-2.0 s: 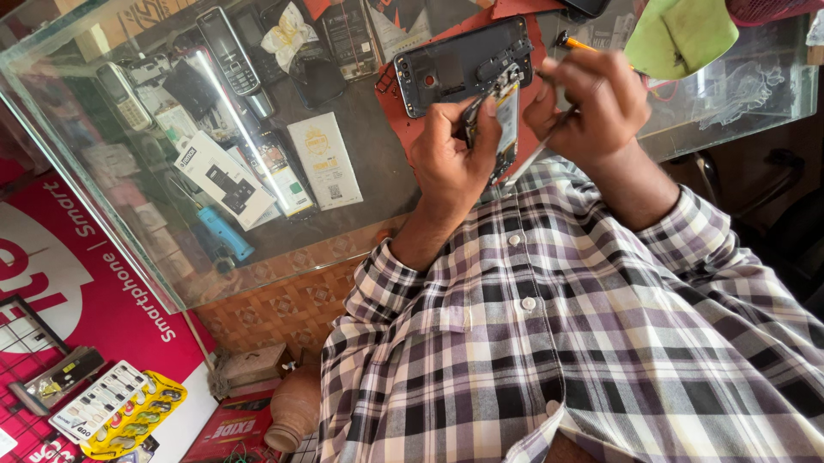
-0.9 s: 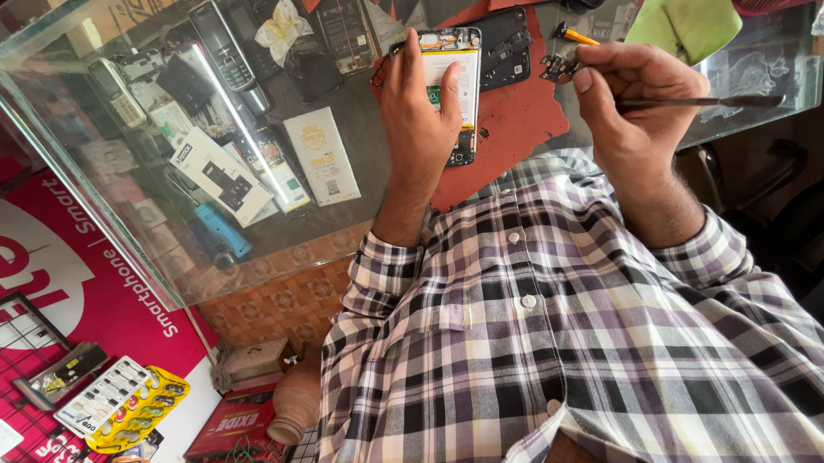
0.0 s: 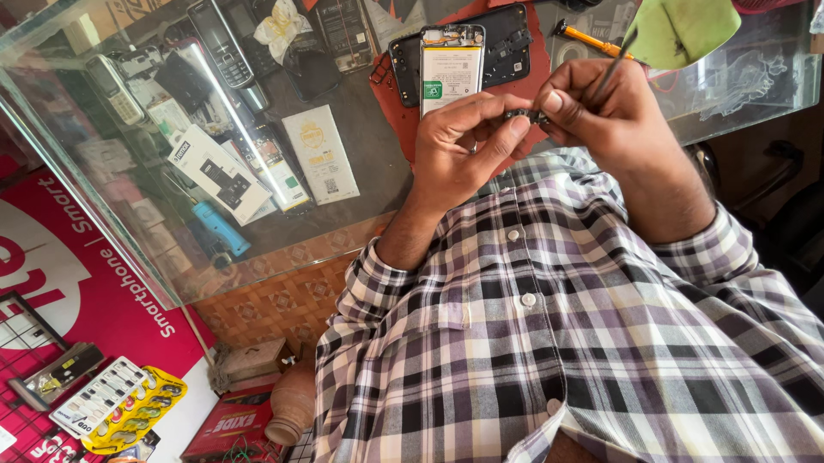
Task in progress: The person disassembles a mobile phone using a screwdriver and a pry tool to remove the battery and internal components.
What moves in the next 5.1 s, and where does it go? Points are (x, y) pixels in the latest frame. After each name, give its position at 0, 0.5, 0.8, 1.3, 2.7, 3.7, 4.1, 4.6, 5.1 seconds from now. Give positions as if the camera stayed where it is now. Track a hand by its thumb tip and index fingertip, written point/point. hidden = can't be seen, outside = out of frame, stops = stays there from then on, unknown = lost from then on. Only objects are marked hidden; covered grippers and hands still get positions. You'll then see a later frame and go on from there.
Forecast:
opened smartphone with exposed battery: (452, 85) (452, 85) (452, 85) (452, 85) (452, 85) (454, 84) (428, 66) (417, 65) (356, 93)
small circuit board: (525, 117) (525, 132) (526, 140) (537, 161) (544, 164) (569, 55) (560, 48) (550, 40) hidden
metal pry tool: (613, 67) (635, 29) (677, 30) (658, 136) (687, 151) (640, 38) (527, 58) (583, 16) (504, 49)
left hand: (519, 124)/(527, 103) (511, 140)/(514, 124) (513, 154)/(516, 133) (522, 192)/(519, 147) (537, 197)/(524, 152) (484, 115)/(426, 60) (465, 92)/(398, 54) (431, 92)/(395, 48) (366, 126)/(345, 85)
right hand: (545, 97)/(547, 115) (601, 51)/(586, 93) (621, 64)/(615, 20) (557, 162)/(557, 138) (569, 162)/(569, 137) (582, 55)/(585, 55) (531, 68)/(535, 55) (570, 34)/(578, 40) (533, 57)/(525, 40)

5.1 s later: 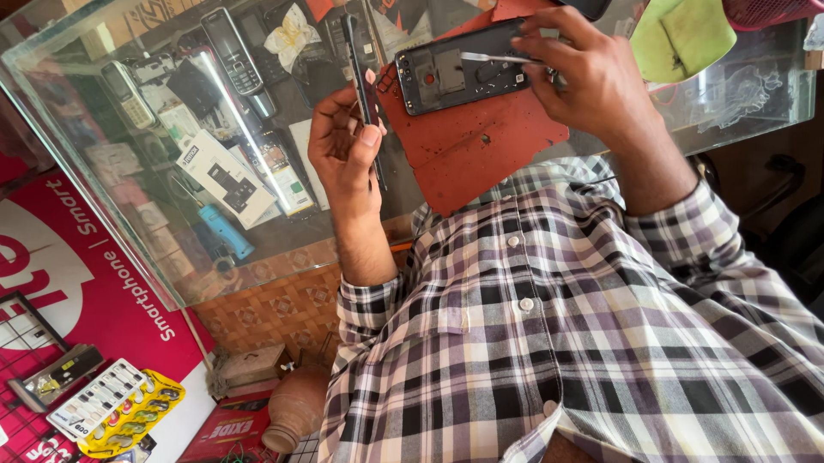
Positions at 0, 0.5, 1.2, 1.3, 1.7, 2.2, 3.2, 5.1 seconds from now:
opened smartphone with exposed battery: (364, 98) (369, 104) (380, 102) (381, 101) (387, 101) (389, 101) (397, 95) (395, 86)
metal pry tool: (509, 59) (522, 29) (494, 84) (486, 84) (500, 64) (512, 66) (488, 67) (472, 80)
black phone back frame: (465, 67) (465, 67) (461, 62) (461, 61) (461, 62) (461, 62) (466, 68) (464, 93)
left hand: (373, 130)/(354, 90) (378, 139)/(359, 98) (390, 136)/(371, 95) (391, 136)/(372, 94) (395, 138)/(375, 96) (395, 136)/(378, 95) (405, 128)/(383, 91) (404, 121)/(381, 85)
right hand: (536, 67)/(529, 50) (527, 54)/(526, 44) (518, 92)/(514, 70) (512, 91)/(507, 71) (529, 78)/(521, 60) (539, 81)/(535, 64) (507, 100)/(499, 25) (492, 121)/(478, 45)

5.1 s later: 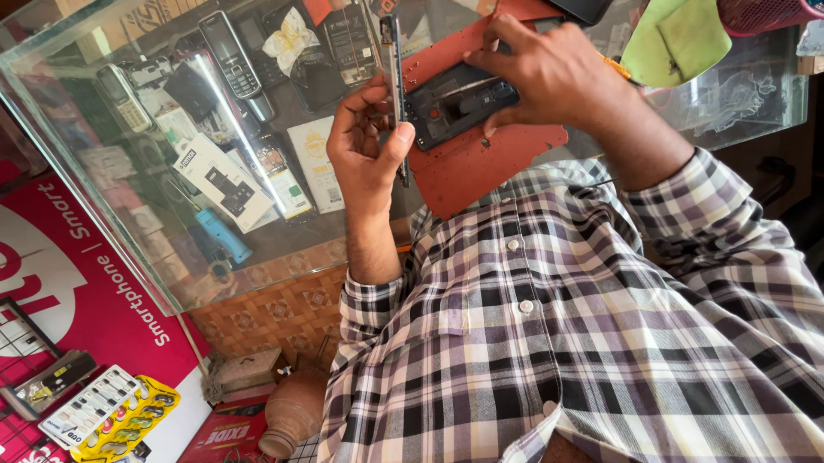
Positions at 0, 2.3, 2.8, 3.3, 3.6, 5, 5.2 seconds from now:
opened smartphone with exposed battery: (397, 95) outside stops
small circuit board: hidden (563, 83) (570, 86) (552, 78) (510, 107) (544, 137) (544, 137)
metal pry tool: (471, 87) hidden hidden (704, 13) (672, 36) stops
orange screwdriver: (617, 67) (617, 67) (617, 67) (617, 67) (587, 51) hidden hidden
left hand: (404, 128)/(381, 92) (525, 21)/outside (567, 91)/(560, 83) (550, 81)/(549, 75) (509, 118)/(512, 104) (545, 147)/(551, 132) (541, 146)/(549, 131)
right hand: (491, 127)/(477, 52) outside unknown

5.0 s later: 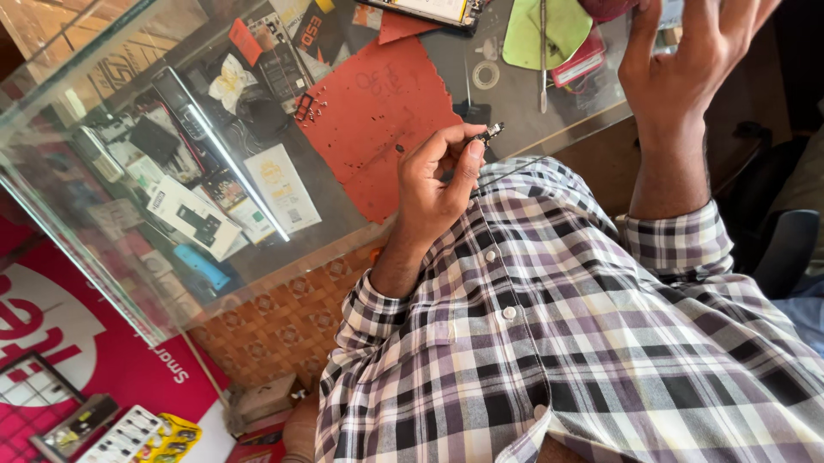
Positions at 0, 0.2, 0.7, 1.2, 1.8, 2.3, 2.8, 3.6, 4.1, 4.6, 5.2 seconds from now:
small circuit board: (485, 135) (484, 135) (517, 63) (492, 63) (466, 63) stops
left hand: (479, 145)/(484, 130) (474, 145)/(481, 129) (452, 91)/(449, 75) (455, 78)/(453, 72) (457, 80)/(449, 39) (452, 75)/(454, 46) stops

